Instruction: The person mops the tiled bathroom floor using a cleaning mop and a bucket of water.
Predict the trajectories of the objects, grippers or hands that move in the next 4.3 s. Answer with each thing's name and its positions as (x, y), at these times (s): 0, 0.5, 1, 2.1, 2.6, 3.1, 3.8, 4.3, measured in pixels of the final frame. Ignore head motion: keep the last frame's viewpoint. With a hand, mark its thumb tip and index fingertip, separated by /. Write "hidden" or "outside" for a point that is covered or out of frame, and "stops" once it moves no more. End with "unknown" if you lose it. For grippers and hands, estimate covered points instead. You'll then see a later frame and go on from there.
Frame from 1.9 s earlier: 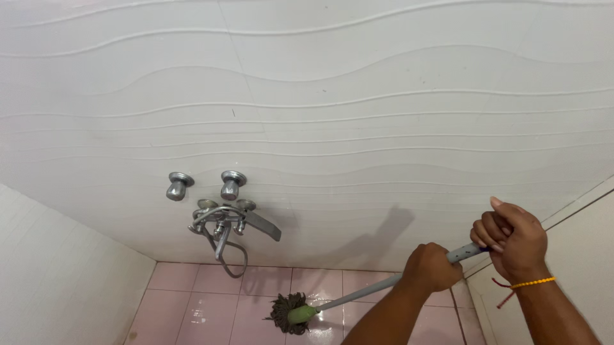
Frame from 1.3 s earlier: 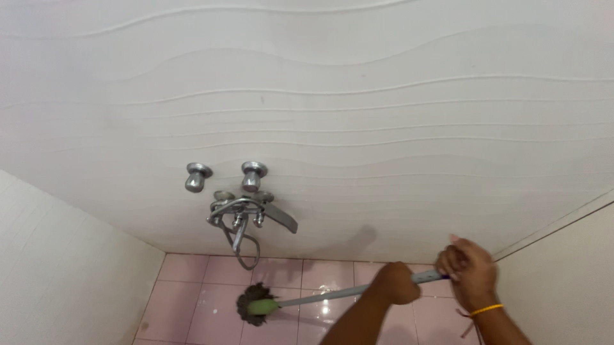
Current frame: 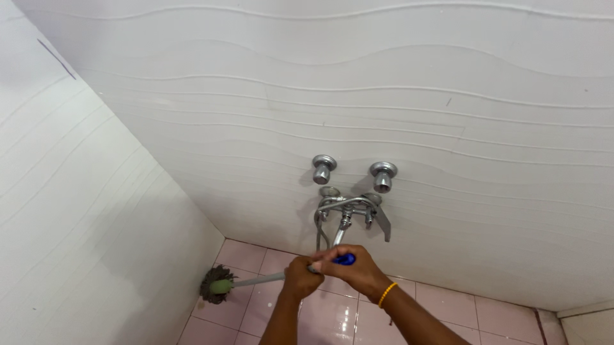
string mop with grey handle: (267, 279) (362, 285) (536, 315) (409, 311) (294, 300) (277, 293) (393, 305) (558, 338)
left hand: (322, 273)/(320, 269) (426, 281)/(421, 272) outside (508, 327)/(496, 329) (367, 307)/(361, 311) (341, 291)/(336, 296) (472, 307)/(458, 308) outside
right hand: (320, 265)/(327, 269) (460, 229)/(455, 241) outside (570, 279)/(593, 310) (390, 269)/(402, 296) (356, 255)/(364, 279) (511, 261)/(531, 291) outside

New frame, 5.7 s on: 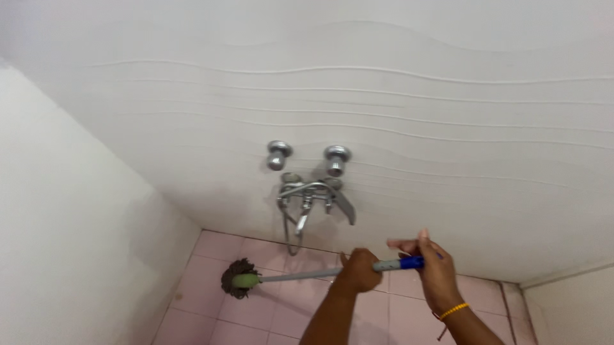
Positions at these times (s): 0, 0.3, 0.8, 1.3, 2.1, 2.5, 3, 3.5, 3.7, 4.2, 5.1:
string mop with grey handle: (312, 274) (241, 261) (205, 258) (264, 259) (476, 279) (506, 291) (466, 288) (409, 269) (371, 264) (268, 244) (343, 256)
left hand: (377, 274)/(374, 279) (298, 255)/(298, 254) (262, 272)/(267, 252) (326, 254)/(324, 257) (564, 285)/(555, 284) (594, 308)/(589, 311) (536, 313)/(534, 317) (470, 287)/(472, 290) (432, 283)/(433, 288) (321, 259)/(324, 259) (412, 262)/(400, 265)
right hand: (425, 230)/(408, 250) (307, 220)/(303, 246) (252, 220)/(253, 258) (336, 214)/(343, 249) outside outside outside (554, 245)/(556, 275) (502, 248)/(503, 277) (352, 228)/(351, 250) (445, 223)/(447, 252)

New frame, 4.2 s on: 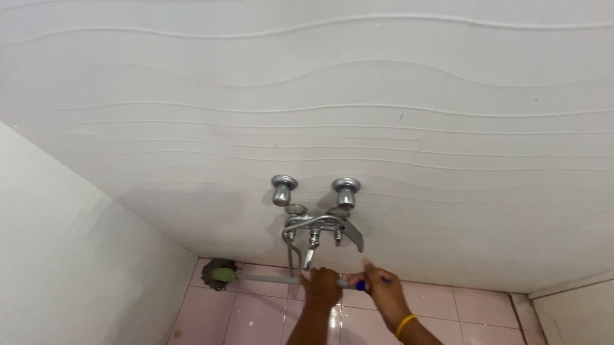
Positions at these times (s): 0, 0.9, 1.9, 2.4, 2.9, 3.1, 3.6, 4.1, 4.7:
string mop with grey handle: (279, 280) (362, 289) (510, 314) (381, 324) (288, 331) (274, 335) (338, 334) outside outside
left hand: (335, 289)/(337, 289) (432, 287)/(419, 291) (603, 310)/(585, 304) (458, 321)/(449, 315) (358, 309)/(357, 308) (346, 298)/(343, 307) (414, 315)/(416, 315) outside outside
right hand: (369, 259)/(370, 283) (468, 249)/(474, 281) outside (514, 264)/(524, 296) (370, 282)/(385, 299) (348, 273)/(356, 296) (438, 280)/(458, 313) outside outside

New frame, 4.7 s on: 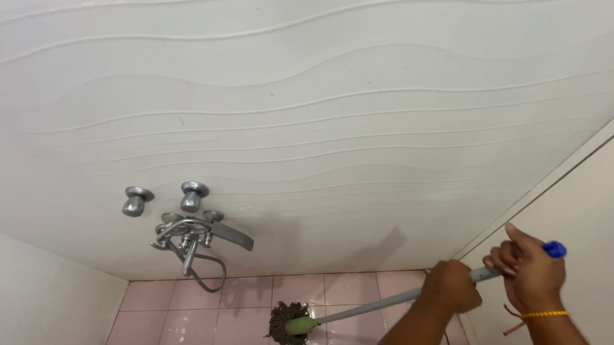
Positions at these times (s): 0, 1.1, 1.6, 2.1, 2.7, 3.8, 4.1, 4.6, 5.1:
string mop with grey handle: (382, 304) (143, 316) (97, 312) (147, 310) (332, 286) (284, 303) (209, 312) (112, 324) (123, 339)
left hand: (469, 293)/(466, 292) (220, 284)/(223, 282) (173, 272)/(177, 270) (239, 267)/(224, 278) (432, 260)/(412, 270) (380, 287)/(357, 302) (296, 291)/(280, 305) (196, 287)/(191, 283) (203, 299)/(207, 315)
right hand: (510, 224)/(526, 255) (195, 257)/(200, 277) (125, 243)/(134, 262) (200, 243)/(214, 260) (460, 171)/(475, 214) (419, 233)/(410, 265) (319, 240)/(313, 270) (177, 242)/(174, 280) (202, 278)/(218, 307)

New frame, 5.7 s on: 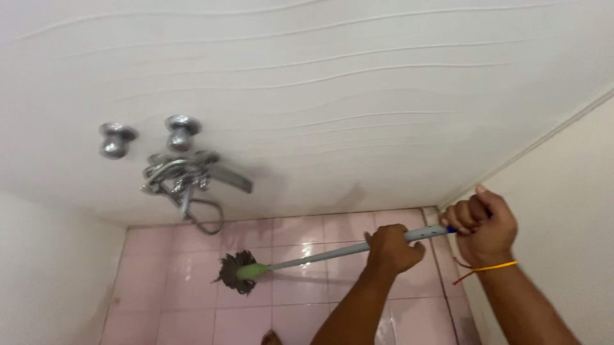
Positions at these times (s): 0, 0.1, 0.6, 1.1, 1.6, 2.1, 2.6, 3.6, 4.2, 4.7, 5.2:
string mop with grey handle: (334, 253) (364, 253) (391, 255) (328, 265) (206, 269) (137, 268) (169, 267) (398, 246) (389, 257) (278, 268) (164, 279)
left hand: (420, 247)/(407, 246) (459, 249)/(442, 252) (477, 251)/(465, 254) (409, 275)/(403, 277) (279, 271)/(279, 272) (212, 259)/(208, 260) (242, 260)/(239, 266) (483, 216)/(473, 223) (484, 247)/(476, 248) (360, 256)/(358, 258) (243, 257)/(244, 258)
right hand: (484, 187)/(489, 219) (534, 189)/(543, 225) (564, 197)/(584, 230) (478, 232)/(490, 262) (294, 236)/(297, 264) (191, 232)/(198, 256) (235, 237)/(247, 264) (557, 129)/(581, 170) (583, 173)/(596, 212) (401, 204)/(404, 234) (229, 222)/(237, 248)

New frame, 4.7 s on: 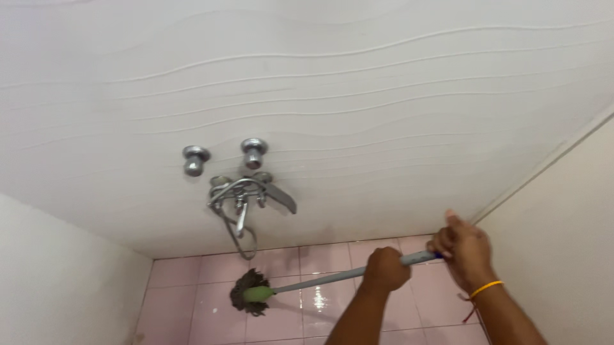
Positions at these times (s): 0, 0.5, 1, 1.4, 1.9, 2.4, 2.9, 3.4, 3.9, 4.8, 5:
string mop with grey handle: (332, 278) (227, 290) (236, 297) (352, 272) (468, 272) (405, 282) (252, 284) (271, 277) (449, 252) (517, 257) (486, 254)
left hand: (406, 265)/(402, 268) (292, 270)/(293, 271) (299, 270)/(296, 281) (432, 254)/(423, 255) (610, 259)/(577, 271) (495, 288)/(487, 289) (313, 279)/(313, 277) (338, 260)/(336, 259) (543, 241)/(540, 234) outside (595, 253)/(582, 252)
right hand: (451, 209)/(458, 235) (295, 231)/(304, 254) (298, 241)/(314, 265) (450, 200)/(466, 223) outside (546, 230)/(565, 257) (327, 249)/(321, 266) (351, 228)/(348, 252) (610, 168)/outside outside outside

